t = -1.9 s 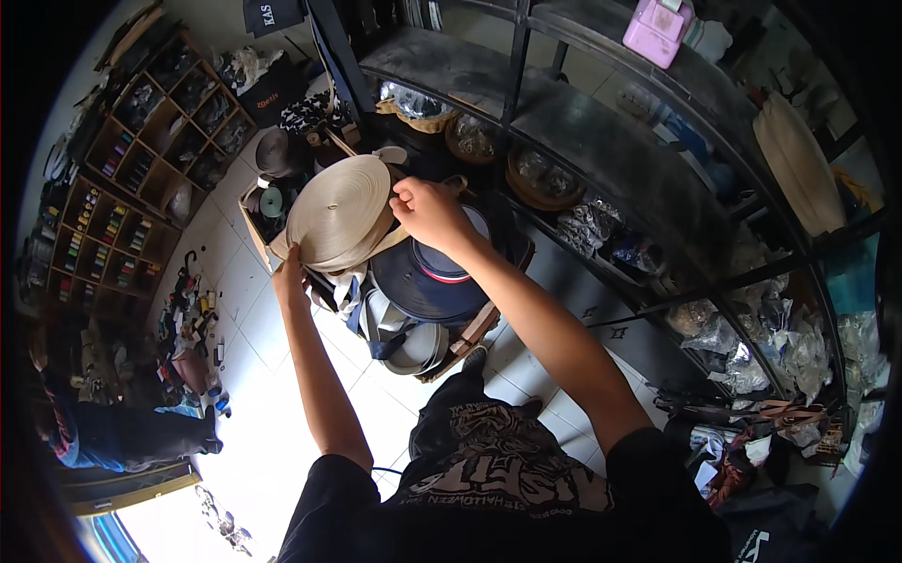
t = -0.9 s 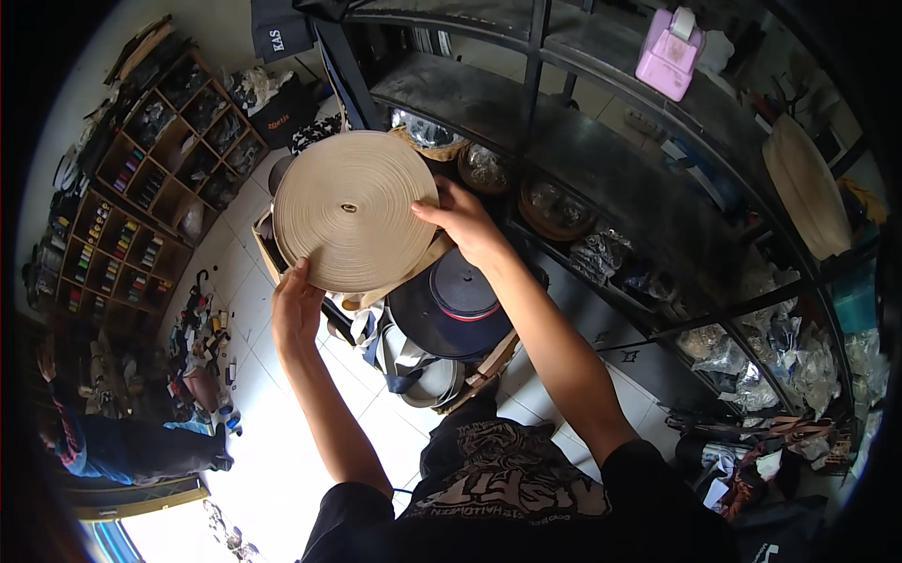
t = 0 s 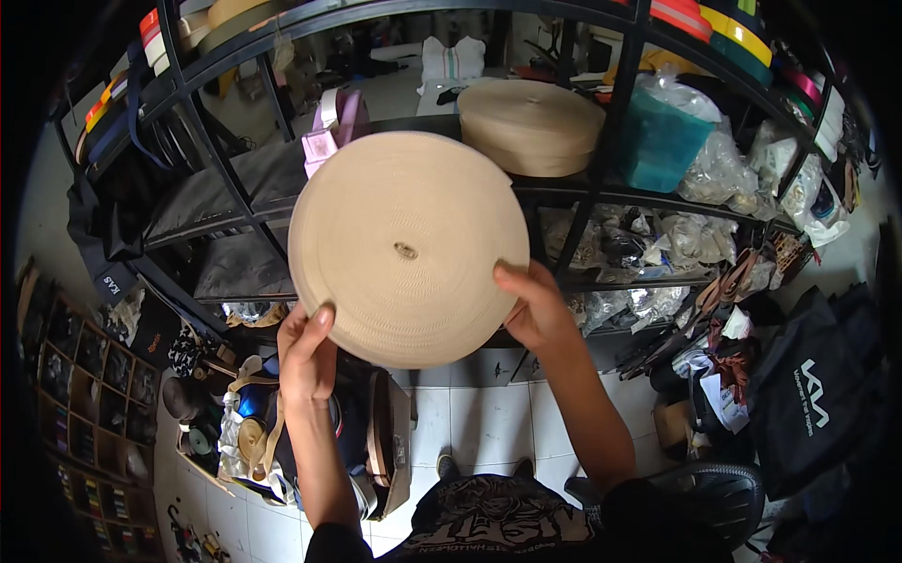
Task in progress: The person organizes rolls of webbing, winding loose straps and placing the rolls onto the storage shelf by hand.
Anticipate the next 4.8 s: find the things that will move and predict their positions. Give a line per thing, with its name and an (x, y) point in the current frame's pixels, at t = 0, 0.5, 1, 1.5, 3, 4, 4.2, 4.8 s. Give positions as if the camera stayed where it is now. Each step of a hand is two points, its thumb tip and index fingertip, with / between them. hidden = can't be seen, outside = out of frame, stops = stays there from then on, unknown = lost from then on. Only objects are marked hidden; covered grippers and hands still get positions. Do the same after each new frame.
large beige webbing roll: (407, 249) (513, 98) (528, 92) (535, 98) stops
pink tape dispenser: (334, 132) (334, 132) (334, 132) (334, 132) (334, 132) (339, 131) (336, 130) (304, 141)
left hand: (325, 309)/(332, 279) (455, 165)/(415, 114) (481, 110)/(465, 83) (485, 116)/(476, 88) (499, 120)/(468, 90) (360, 157)/(319, 155) (351, 160)/(316, 159) (313, 173)/(272, 171)
right hand: (498, 272)/(478, 252) (589, 116)/(580, 109) (580, 81)/(574, 80) (598, 116)/(585, 119) (548, 158)/(585, 114) (461, 198)/(471, 156) (410, 196)/(411, 162) (327, 150)/(322, 149)

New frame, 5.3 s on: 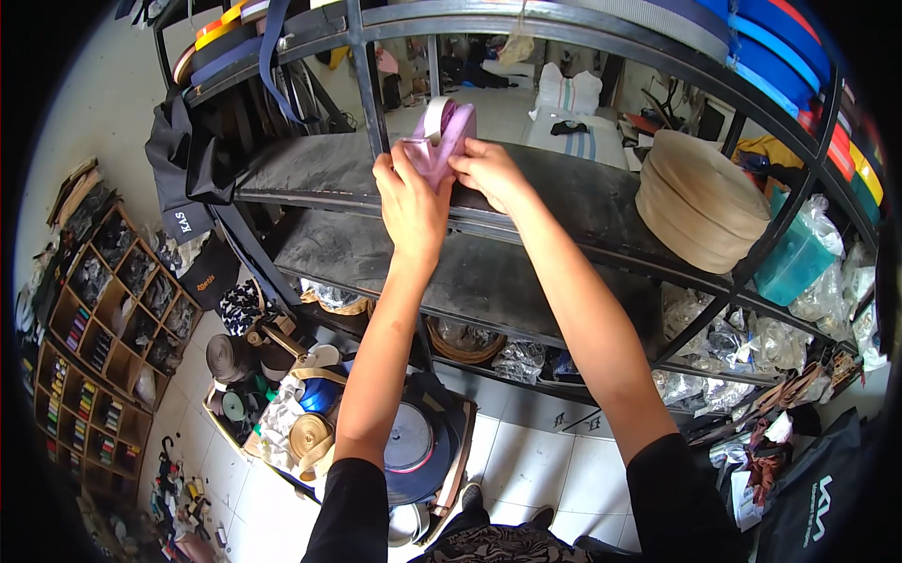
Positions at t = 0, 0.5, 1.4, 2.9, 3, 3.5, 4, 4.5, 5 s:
small grey and red-striped webbing roll bundle: (406, 438) (406, 438) (406, 438) (458, 429) (463, 434) (475, 435) (527, 420) (584, 392) (621, 370)
left hand: (449, 180)/(398, 146) (449, 173)/(414, 147) (337, 410)/(332, 400) (456, 443)/(455, 412) (460, 445)/(459, 412) (473, 447)/(472, 416) (518, 433)/(524, 392) (593, 389)/(598, 340) (635, 360)/(633, 312)
right hand: (448, 157)/(442, 149) (447, 151)/(438, 139) (399, 380)/(394, 350) (488, 445)/(472, 361) (489, 443)/(470, 369) (522, 407)/(508, 391) (598, 393)/(590, 371) (645, 381)/(644, 361) (670, 381)/(681, 347)

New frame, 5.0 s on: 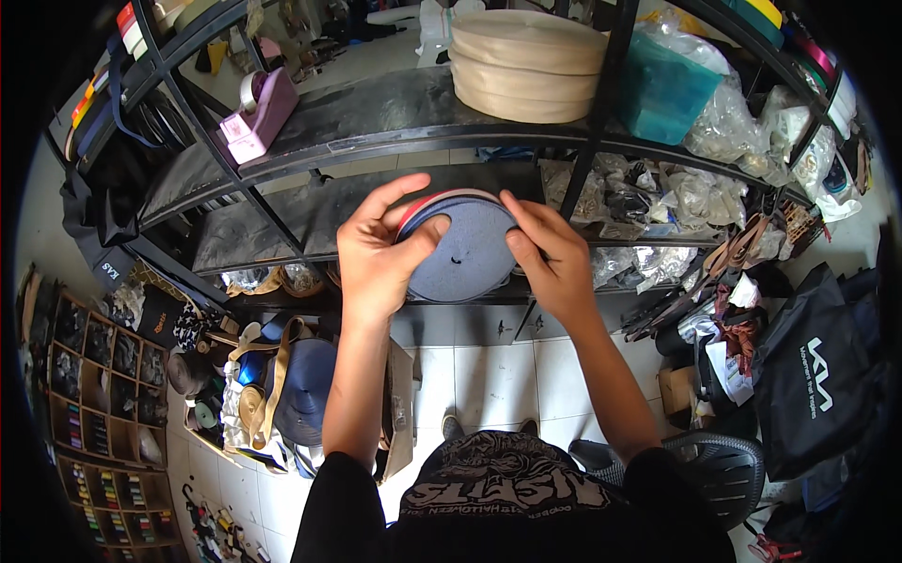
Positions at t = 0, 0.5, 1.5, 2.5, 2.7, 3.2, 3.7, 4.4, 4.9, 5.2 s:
small grey and red-striped webbing roll bundle: (457, 246) (485, 190) (596, 38) hidden hidden hidden hidden hidden hidden hidden
left hand: (443, 227)/(427, 181) (440, 175)/(426, 159) (549, 68)/(503, 2) unknown
right hand: (503, 240)/(501, 200) (519, 206)/(549, 160) (569, 87)/(702, 44) unknown

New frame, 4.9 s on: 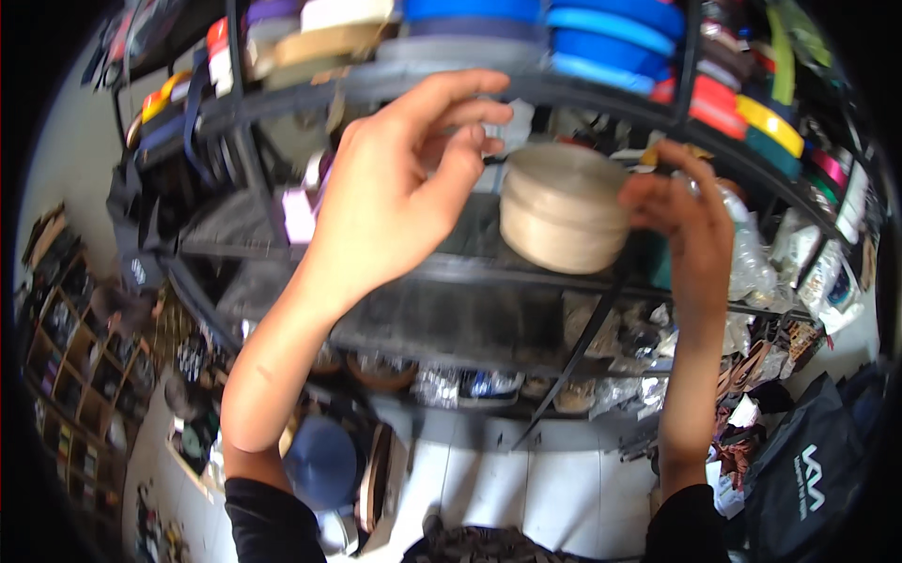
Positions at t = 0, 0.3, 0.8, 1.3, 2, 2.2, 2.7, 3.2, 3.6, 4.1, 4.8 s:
large navy webbing roll: (320, 462) (320, 462) (320, 462) (311, 461) (314, 467) (313, 470) (313, 472) (328, 490) (375, 469) (481, 466) (518, 456)
left hand: (469, 129)/(493, 80) (291, 351)/(302, 327) (281, 489)/(274, 486) (282, 482)/(288, 481) (293, 492)/(296, 486) (294, 487)/(300, 482) (305, 492)/(307, 488) (334, 513)/(333, 509) (417, 533)/(427, 518) (442, 465)/(393, 388) (507, 443)/(496, 416)
right hand: (680, 184)/(661, 151) (451, 391)/(438, 375) (350, 422)/(359, 397) (342, 433)/(355, 415) (354, 425)/(354, 408) (362, 424)/(359, 414) (364, 464)/(373, 478) (371, 479)/(367, 470) (434, 460)/(429, 435) (583, 449)/(567, 388) (571, 427)/(571, 379)

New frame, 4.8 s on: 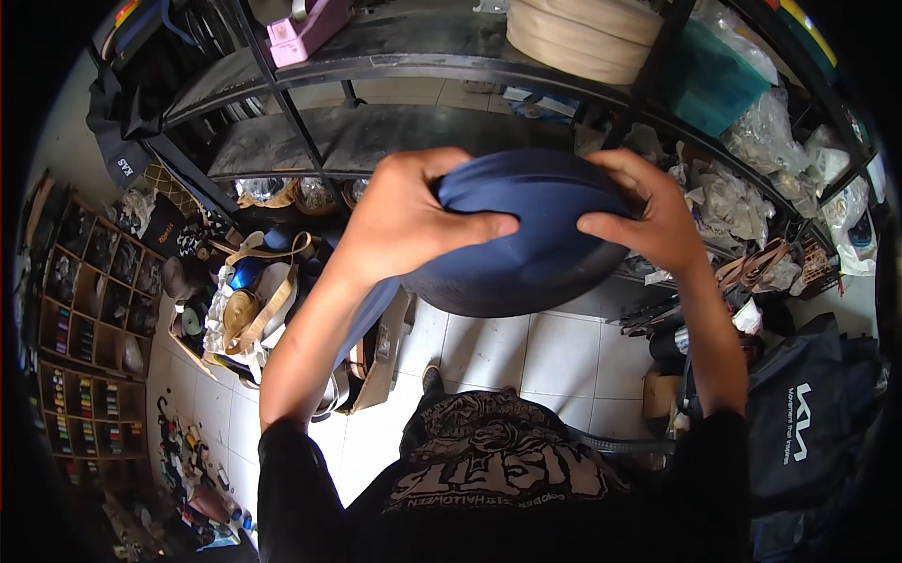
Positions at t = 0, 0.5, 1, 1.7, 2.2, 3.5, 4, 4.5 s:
large navy webbing roll: (517, 235) (499, 147) (454, 129) (397, 125) (419, 193) (520, 289) (467, 300) (462, 266)
left hand: (504, 227)/(491, 198) (445, 115)/(430, 107) (385, 102)/(378, 98) (302, 120)/(308, 124) (336, 138)/(342, 146) (499, 302)/(496, 269) (465, 301)/(460, 274) (435, 274)/(427, 220)
right hand: (581, 225)/(579, 170) (463, 265)/(466, 227) (400, 288)/(391, 253) (491, 250)/(488, 217) (527, 238)/(499, 196) (538, 268)/(525, 307) (579, 275)/(568, 266) (617, 239)/(599, 176)

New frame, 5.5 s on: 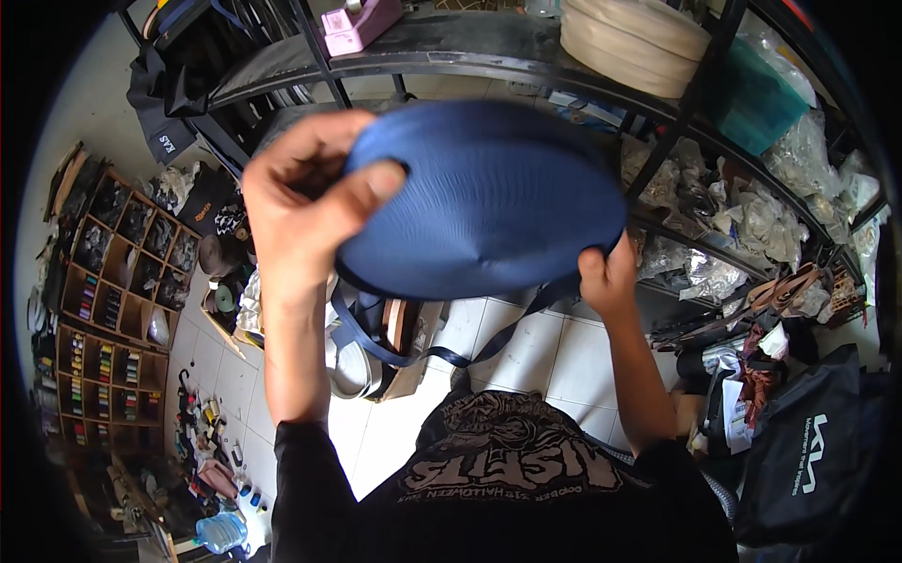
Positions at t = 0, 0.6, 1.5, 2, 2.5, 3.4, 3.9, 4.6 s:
large navy webbing roll: (481, 205) (548, 115) (541, 104) (511, 228) (517, 273) (439, 90) (504, 143) (511, 236)
left hand: (393, 176)/(380, 124) (426, 136)/(421, 112) (515, 218)/(501, 177) (455, 161)/(444, 111) (537, 264)/(526, 225) (249, 116)/(294, 92) (367, 173)/(385, 149) (522, 227)/(508, 190)
right hand: (570, 255)/(588, 192) (682, 148)/(646, 125) (667, 135)/(635, 121) (586, 190)/(586, 160) (553, 272)/(556, 214) (550, 170)/(581, 124) (599, 174)/(629, 109) (551, 229)/(538, 143)

